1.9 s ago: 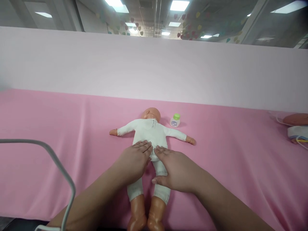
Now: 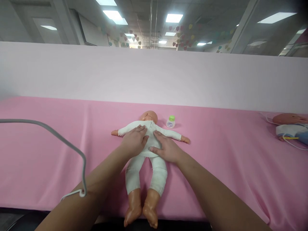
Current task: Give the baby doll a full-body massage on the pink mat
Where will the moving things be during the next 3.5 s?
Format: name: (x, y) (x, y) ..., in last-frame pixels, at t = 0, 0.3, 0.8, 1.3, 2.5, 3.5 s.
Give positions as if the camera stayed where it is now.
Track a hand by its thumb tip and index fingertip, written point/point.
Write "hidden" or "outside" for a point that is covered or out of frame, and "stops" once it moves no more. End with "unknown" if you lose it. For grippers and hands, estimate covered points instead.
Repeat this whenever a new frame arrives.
left hand: (147, 137)/(147, 131) (146, 141)/(147, 134) (147, 133)/(145, 125) (145, 134)/(144, 130) (142, 131)/(142, 128) (144, 130)/(138, 135)
right hand: (149, 149)/(152, 132) (148, 151)/(151, 133) (152, 139)/(155, 127) (151, 142)/(153, 130) (149, 134)/(151, 127) (151, 134)/(155, 127)

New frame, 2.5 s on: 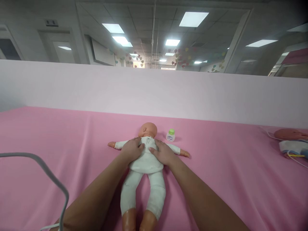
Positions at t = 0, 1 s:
left hand: (143, 144)/(142, 141) (145, 143)/(139, 148)

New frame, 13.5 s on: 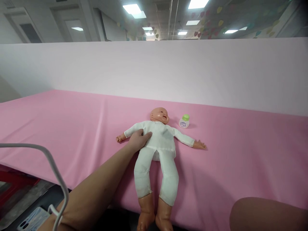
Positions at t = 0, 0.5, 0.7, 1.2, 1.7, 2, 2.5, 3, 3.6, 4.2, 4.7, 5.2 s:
left hand: (151, 133)/(144, 138) (151, 133)/(145, 138) (150, 134)/(146, 138) (144, 122)/(142, 125) (155, 105)/(155, 104) (156, 110)/(155, 108) (156, 111)/(156, 108) (154, 111)/(155, 107) (156, 111)/(156, 107) (156, 113)/(155, 107) (157, 112)/(155, 107) (156, 110)/(155, 107)

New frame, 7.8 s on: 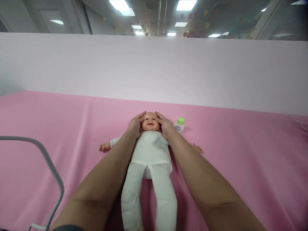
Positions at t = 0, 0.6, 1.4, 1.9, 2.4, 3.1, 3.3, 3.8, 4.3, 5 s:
left hand: (146, 118)/(146, 112) (151, 116)/(148, 113) (149, 119)/(147, 113) (149, 116)/(149, 113) (153, 123)/(147, 112) (152, 125)/(145, 113) (152, 125)/(144, 113) (149, 121)/(145, 113) (152, 123)/(144, 114) (148, 120)/(144, 114)
right hand: (157, 119)/(155, 112) (153, 116)/(154, 113) (153, 119)/(154, 112) (154, 115)/(155, 114) (155, 118)/(156, 112) (150, 129)/(160, 112) (151, 126)/(158, 113) (156, 122)/(158, 113) (153, 124)/(159, 113) (157, 120)/(157, 113)

